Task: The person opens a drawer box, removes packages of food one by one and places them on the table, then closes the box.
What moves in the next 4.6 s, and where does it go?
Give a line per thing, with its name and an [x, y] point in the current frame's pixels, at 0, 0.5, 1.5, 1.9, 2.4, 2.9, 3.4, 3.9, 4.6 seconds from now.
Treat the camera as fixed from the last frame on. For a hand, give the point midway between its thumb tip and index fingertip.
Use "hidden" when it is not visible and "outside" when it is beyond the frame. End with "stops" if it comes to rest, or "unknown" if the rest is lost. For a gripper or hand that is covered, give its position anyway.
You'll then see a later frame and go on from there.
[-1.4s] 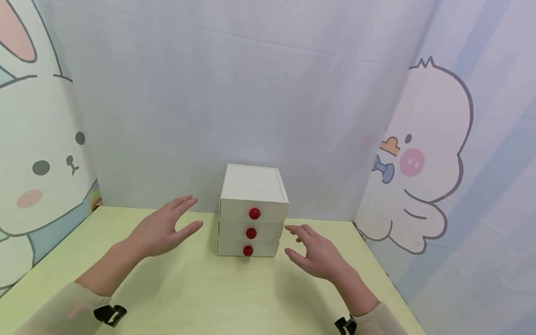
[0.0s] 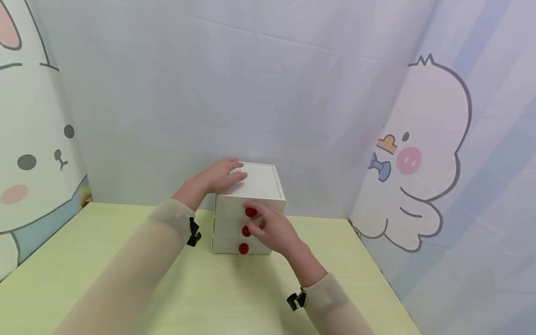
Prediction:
right hand: [246, 218] [243, 217] [242, 216] [242, 216] [243, 217] [243, 218] [243, 221] [243, 226] [243, 229]

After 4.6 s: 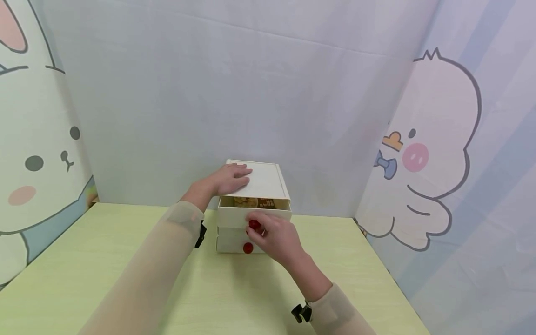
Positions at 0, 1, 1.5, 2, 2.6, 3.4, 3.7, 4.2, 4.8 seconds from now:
white drawer with red knob: [254, 214] [254, 216] [256, 218] [255, 219] [256, 222] [256, 225] [256, 226] stops
right hand: [247, 228] [247, 233] [247, 237] [247, 241] [248, 245] [249, 251] [249, 255] [249, 258] [249, 260]

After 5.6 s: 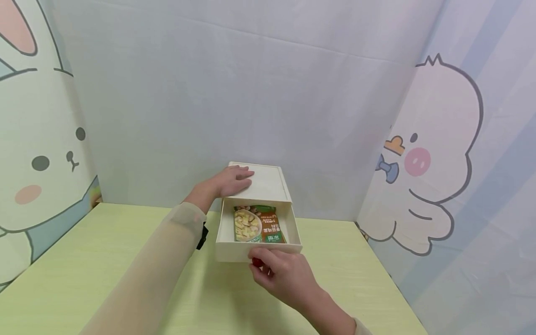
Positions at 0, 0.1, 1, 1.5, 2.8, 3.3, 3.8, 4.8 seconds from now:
right hand: [251, 267] [250, 267] [250, 274] [251, 278] [248, 284] [265, 233] [252, 243] [257, 249]

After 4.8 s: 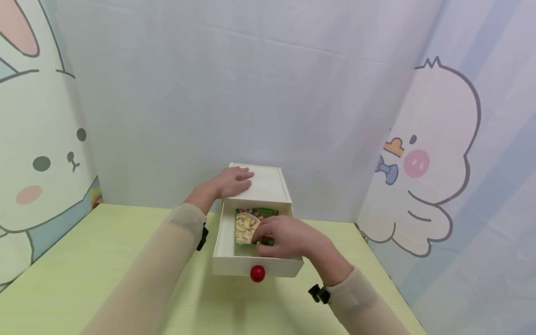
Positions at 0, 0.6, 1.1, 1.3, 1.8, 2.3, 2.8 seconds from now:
green and brown food packet: [256, 228] [261, 220] [262, 202] [263, 204] [274, 198] [320, 175] [336, 190]
right hand: [256, 250] [269, 225] [278, 198] [281, 194] [300, 183] [351, 164] [362, 180]

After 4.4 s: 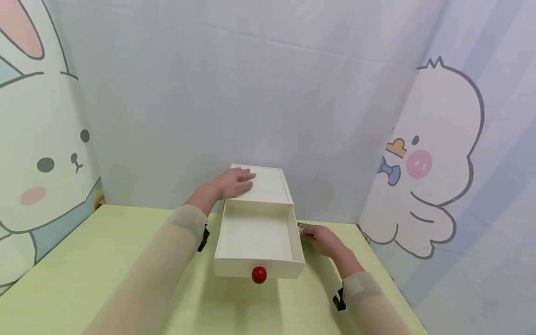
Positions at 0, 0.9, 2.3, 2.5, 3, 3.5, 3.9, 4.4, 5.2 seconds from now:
right hand: [304, 241] [305, 239] [296, 227] [288, 239] [265, 276] [255, 287] [253, 289] [254, 284] [254, 273]

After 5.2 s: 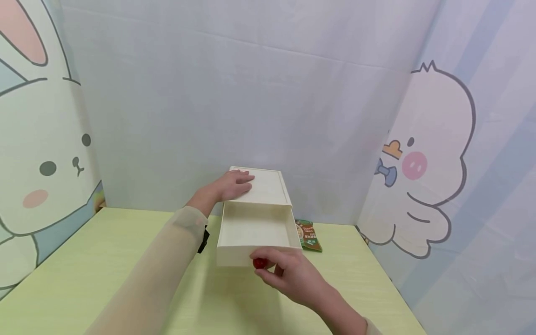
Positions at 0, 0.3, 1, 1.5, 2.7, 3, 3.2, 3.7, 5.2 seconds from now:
white drawer with red knob: [259, 235] [258, 234] [257, 230] [257, 227] [257, 222] [257, 221] [257, 219] [257, 218] [257, 214]
right hand: [253, 272] [253, 268] [250, 258] [251, 253] [251, 241] [251, 238] [251, 236] [251, 230] [250, 221]

